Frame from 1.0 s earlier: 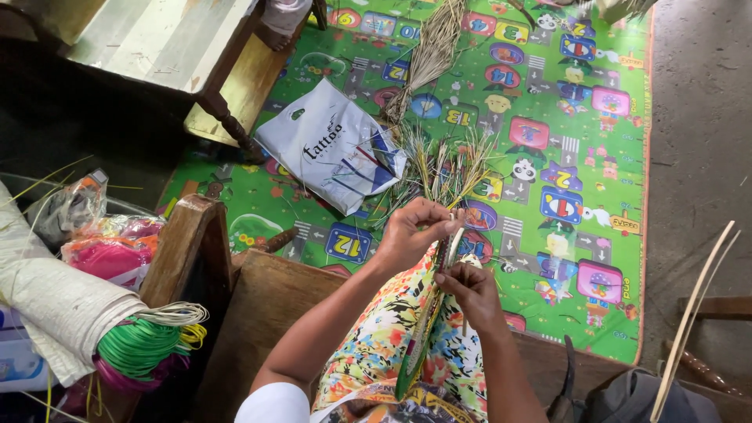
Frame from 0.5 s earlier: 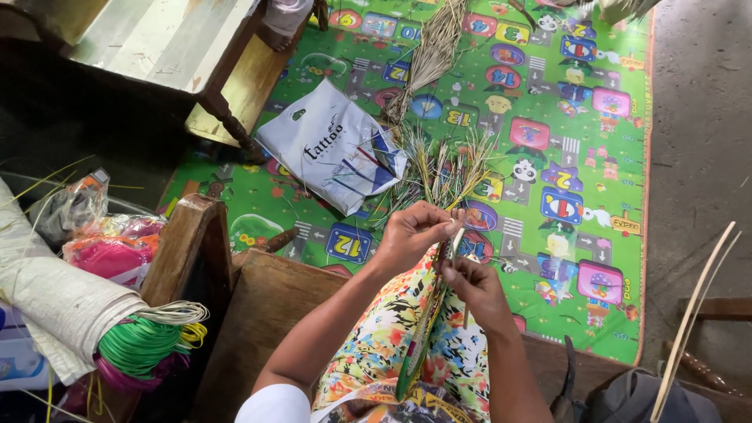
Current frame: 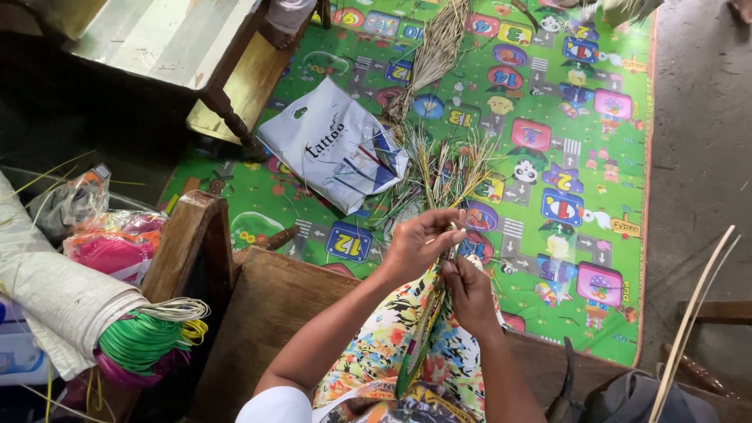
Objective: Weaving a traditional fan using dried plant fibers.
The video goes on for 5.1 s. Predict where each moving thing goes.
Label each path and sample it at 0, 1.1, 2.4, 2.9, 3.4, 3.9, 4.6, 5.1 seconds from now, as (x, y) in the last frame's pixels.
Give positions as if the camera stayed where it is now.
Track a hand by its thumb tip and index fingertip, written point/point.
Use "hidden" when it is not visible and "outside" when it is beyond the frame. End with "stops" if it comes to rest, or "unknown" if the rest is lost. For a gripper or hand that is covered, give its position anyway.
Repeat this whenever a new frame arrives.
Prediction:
thin dried fiber strip: (454, 247) (533, 346) (535, 263) (525, 232) (500, 208) (474, 197) (459, 200) (459, 202)
left hand: (463, 234)/(458, 216) (446, 248)/(444, 229) (442, 214)/(440, 209) (435, 212)/(433, 207) (429, 214)/(415, 213) (388, 210)/(394, 210) (393, 234)/(389, 229) (393, 230)/(389, 228)
right hand: (447, 265)/(444, 283) (538, 295)/(534, 273) (462, 229)/(471, 235) (456, 222)/(464, 226) (446, 219)/(453, 219) (433, 215)/(438, 211) (424, 211)/(428, 208) (424, 212)/(428, 209)

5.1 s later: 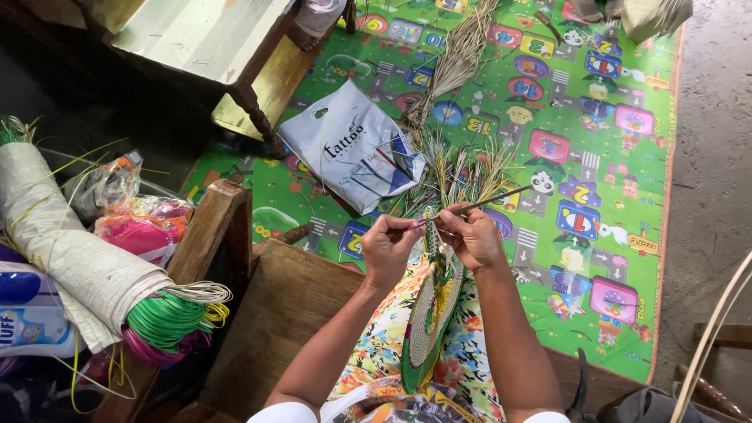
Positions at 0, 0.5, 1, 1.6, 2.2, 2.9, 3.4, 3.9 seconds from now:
round woven fan, green, yellow and cream: (430, 311) (430, 315) (435, 313) (440, 308) (436, 330) (473, 330) (578, 326) (546, 330)
thin dried fiber strip: (482, 203) (491, 209) (500, 193) (551, 216) (519, 234) (556, 300) outside (720, 259)
left hand: (416, 227)/(412, 224) (426, 227)/(422, 225) (441, 234)/(438, 209) (450, 221)/(446, 209) (435, 247)/(430, 228) (403, 312)/(386, 276) (432, 274)/(430, 253) (455, 376)/(424, 357)
right hand: (445, 213)/(449, 210) (445, 222)/(448, 218) (448, 219)/(448, 219) (513, 224)/(511, 223) (446, 269)/(446, 273) (516, 303)/(512, 307) (675, 293)/(678, 299) (640, 293)/(640, 313)

